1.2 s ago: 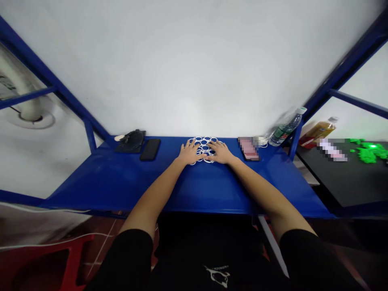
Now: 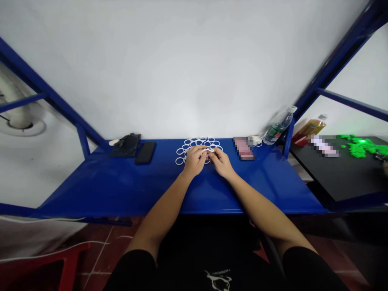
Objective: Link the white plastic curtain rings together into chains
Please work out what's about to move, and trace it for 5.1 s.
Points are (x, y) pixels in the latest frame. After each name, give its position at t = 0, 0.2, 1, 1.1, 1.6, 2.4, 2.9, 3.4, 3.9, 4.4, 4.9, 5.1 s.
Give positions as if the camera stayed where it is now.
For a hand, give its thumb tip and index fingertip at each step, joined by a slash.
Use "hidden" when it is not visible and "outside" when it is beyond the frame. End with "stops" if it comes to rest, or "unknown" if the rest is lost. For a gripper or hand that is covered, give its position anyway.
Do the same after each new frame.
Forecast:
white plastic curtain ring: (207, 150) (208, 155) (209, 163) (209, 163) (207, 161) (215, 170) (213, 176) (214, 180) stops
white plastic curtain ring: hidden hidden hidden hidden hidden hidden (215, 155) (213, 158) (212, 161) (213, 161) (213, 170) (214, 173)
left hand: (205, 151)/(209, 151) (208, 156)/(209, 158) (209, 158)/(209, 166) (209, 158)/(209, 166) (208, 157)/(206, 164) (212, 168)/(212, 168) (212, 171)/(215, 170) (210, 158)/(211, 161) (210, 159)/(207, 166) (210, 158)/(208, 165) (216, 171)/(215, 170) (217, 177)/(216, 174)
right hand: (209, 152)/(208, 156) (210, 155)/(210, 157) (213, 161)/(210, 164) (213, 161)/(210, 164) (212, 160)/(208, 161) (217, 159)/(217, 159) (217, 157)/(214, 151) (214, 160)/(213, 157) (216, 159)/(214, 158) (217, 160)/(215, 160) (222, 156)/(215, 151) (218, 157)/(211, 154)

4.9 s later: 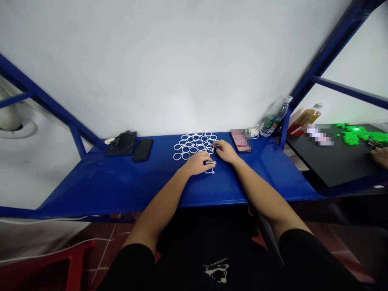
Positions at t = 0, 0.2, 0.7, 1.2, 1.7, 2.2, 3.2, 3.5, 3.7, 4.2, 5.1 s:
white plastic curtain ring: hidden hidden (211, 146) (208, 152) (209, 153) (212, 166) (212, 165) (212, 165) (212, 165) (212, 165) hidden
white plastic curtain ring: hidden hidden hidden hidden hidden hidden (209, 153) (209, 153) (209, 154) (208, 151) (211, 164)
left hand: (214, 164)/(213, 164) (215, 171)/(214, 168) (213, 159)/(211, 158) (205, 150)/(206, 156) (210, 152)/(206, 159) (217, 168)/(213, 168) (206, 151)/(204, 157) (206, 151)/(204, 157) (208, 152)/(205, 158) (206, 151)/(205, 156) (210, 158)/(209, 158)
right hand: (219, 150)/(212, 146) (216, 151)/(209, 149) (212, 147)/(212, 145) (210, 149)/(207, 149) (213, 153)/(208, 151) (220, 146)/(214, 143) (211, 151)/(210, 150) (212, 151)/(210, 150) (213, 152)/(212, 151) (213, 148)/(210, 144) (215, 153)/(214, 152)

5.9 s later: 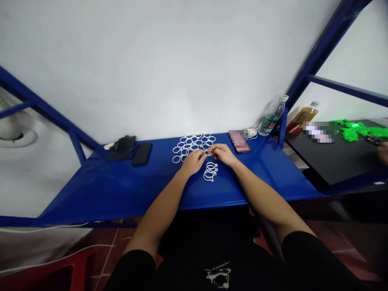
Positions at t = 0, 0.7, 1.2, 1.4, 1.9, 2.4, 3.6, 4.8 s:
white plastic curtain ring: (208, 153) (207, 153) (207, 154) (209, 153) (215, 156) (211, 157) (210, 157) (214, 159)
left hand: (205, 155)/(208, 153) (203, 153)/(205, 157) (204, 154)/(205, 158) (206, 155)/(207, 154) (198, 157)/(199, 154) (200, 153)/(200, 154) (209, 157)/(210, 156) (206, 154)/(206, 153)
right hand: (214, 152)/(209, 153) (212, 154)/(207, 153) (213, 154)/(208, 153) (214, 153)/(211, 154) (214, 159)/(210, 160) (210, 159)/(207, 159) (213, 154)/(206, 153) (213, 150)/(211, 150)

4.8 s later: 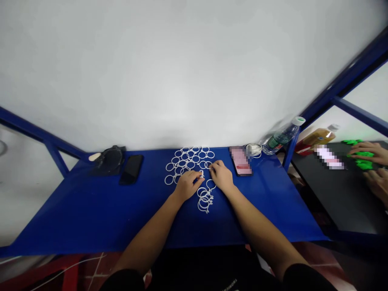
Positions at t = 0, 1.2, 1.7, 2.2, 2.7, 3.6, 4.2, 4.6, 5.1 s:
white plastic curtain ring: (201, 174) (200, 175) (203, 178) (198, 175) (208, 185) hidden hidden hidden hidden
white plastic curtain ring: hidden hidden (202, 167) (202, 167) (210, 171) (205, 182) (205, 180) hidden hidden
left hand: (202, 177)/(203, 175) (198, 175)/(196, 168) (199, 176)/(200, 180) (193, 172)/(196, 176) (208, 187)/(210, 181) (201, 177)/(203, 180) (207, 183)/(206, 184) (206, 182)/(203, 184) (203, 179)/(204, 171)
right hand: (210, 169)/(208, 168) (205, 178)/(202, 178) (207, 179)/(204, 181) (209, 174)/(202, 165) (208, 173)/(206, 165) (210, 180)/(205, 180) (210, 164)/(206, 156) (205, 160)/(202, 155) (208, 169)/(206, 168)

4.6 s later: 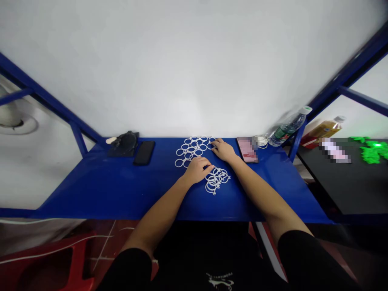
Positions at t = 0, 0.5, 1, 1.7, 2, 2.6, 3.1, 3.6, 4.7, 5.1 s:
white plastic curtain ring: hidden (219, 156) (214, 163) (214, 162) (214, 161) (212, 161) hidden hidden hidden hidden
white plastic curtain ring: (210, 146) (210, 146) (210, 146) (210, 146) (210, 146) (210, 146) (213, 154) (211, 161) (215, 161) (213, 164)
left hand: (215, 166)/(212, 169) (213, 164)/(213, 157) (210, 161)/(209, 166) (211, 161)/(209, 167) (212, 161)/(212, 164) (212, 163)/(211, 164) (211, 161)/(213, 162) (208, 160)/(210, 165) (215, 165)/(215, 166) (216, 169)/(215, 169)
right hand: (213, 149)/(211, 145) (217, 155)/(215, 154) (215, 162)/(215, 160) (219, 163)/(216, 163) (218, 161)/(213, 158) (220, 155)/(212, 150) (215, 157)/(214, 159) (215, 158)/(212, 150) (219, 159)/(215, 158) (218, 144)/(215, 140)

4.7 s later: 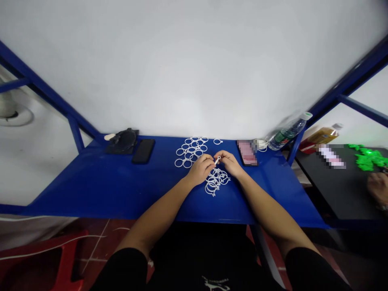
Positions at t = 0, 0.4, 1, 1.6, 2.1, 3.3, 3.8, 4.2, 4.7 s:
white plastic curtain ring: (217, 141) (217, 141) (217, 160) (214, 162) (219, 162) hidden hidden hidden hidden
white plastic curtain ring: hidden hidden hidden hidden (198, 153) (212, 162) (215, 164) (214, 160) (206, 165)
left hand: (215, 164)/(216, 166) (216, 168)/(215, 169) (212, 162)/(212, 151) (210, 161)/(210, 166) (199, 153)/(200, 151) (212, 163)/(211, 164) (216, 166)/(214, 166) (197, 156)/(196, 151) (202, 157)/(203, 158)
right hand: (220, 159)/(215, 157) (218, 144)/(215, 140) (218, 153)/(219, 158) (220, 163)/(216, 166) (223, 163)/(216, 159) (214, 165)/(209, 161) (221, 164)/(212, 162) (217, 163)/(212, 154) (215, 159)/(211, 154)

